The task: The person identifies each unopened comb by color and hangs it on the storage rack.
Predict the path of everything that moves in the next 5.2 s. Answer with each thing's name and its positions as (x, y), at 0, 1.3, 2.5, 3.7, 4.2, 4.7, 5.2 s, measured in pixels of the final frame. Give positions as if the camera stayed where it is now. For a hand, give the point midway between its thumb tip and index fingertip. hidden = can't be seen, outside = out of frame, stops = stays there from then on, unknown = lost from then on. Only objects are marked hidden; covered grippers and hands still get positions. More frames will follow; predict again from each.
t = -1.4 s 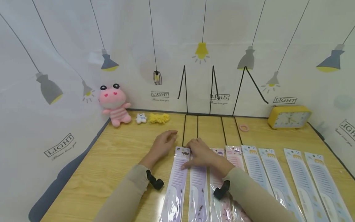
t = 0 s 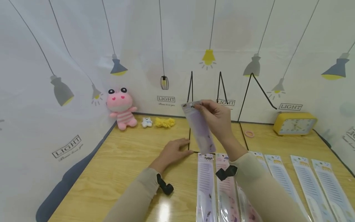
packaged purple comb: (200, 128) (195, 117) (192, 100) stops
right hand: (196, 106) (192, 95) (194, 82) (202, 111) (204, 145) (203, 159) (203, 163)

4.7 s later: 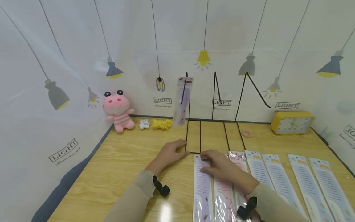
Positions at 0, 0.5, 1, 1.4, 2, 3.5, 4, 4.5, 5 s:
packaged purple comb: (202, 191) (201, 193) (201, 193) (202, 185) (205, 183) (188, 131) (189, 128) (190, 121) (189, 114)
right hand: (200, 160) (200, 163) (201, 161) (204, 152) (205, 149) (186, 106) (185, 105) (186, 98) (187, 92)

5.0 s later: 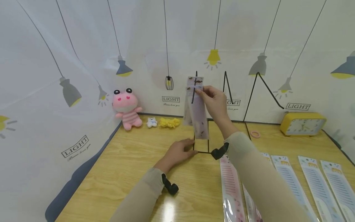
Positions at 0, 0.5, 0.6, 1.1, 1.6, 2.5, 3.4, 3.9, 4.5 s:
packaged purple comb: (199, 113) (198, 109) (196, 107) (194, 103) stops
right hand: (197, 91) (197, 88) (197, 88) (198, 85) (205, 94) (220, 121) (227, 156) (225, 161) (226, 163)

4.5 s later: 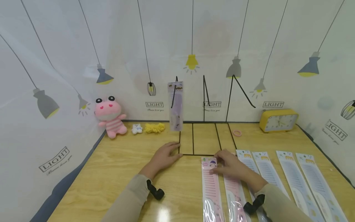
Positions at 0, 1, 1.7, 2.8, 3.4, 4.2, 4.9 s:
packaged pink comb: (212, 193) (215, 182) (212, 149) (208, 133) (208, 130) (205, 117) (203, 104)
right hand: (210, 163) (216, 147) (218, 129) (214, 112) (213, 110) (210, 97) (208, 87)

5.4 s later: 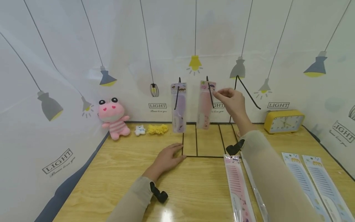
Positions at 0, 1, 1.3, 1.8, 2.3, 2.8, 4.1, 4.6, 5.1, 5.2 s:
packaged pink comb: (237, 191) (237, 191) (237, 191) (237, 191) (238, 192) (239, 191) (238, 186) (215, 143) (213, 129) (213, 128)
right hand: (214, 94) (222, 122) (224, 139) (229, 151) (230, 154) (231, 154) (233, 147) (222, 125) (217, 108) (218, 107)

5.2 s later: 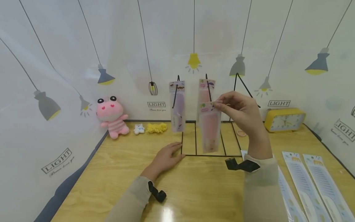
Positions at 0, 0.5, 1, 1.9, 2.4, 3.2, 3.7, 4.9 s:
packaged pink comb: (210, 127) (213, 129) (213, 130) (203, 120) (207, 111) (209, 111) (204, 108) (207, 109)

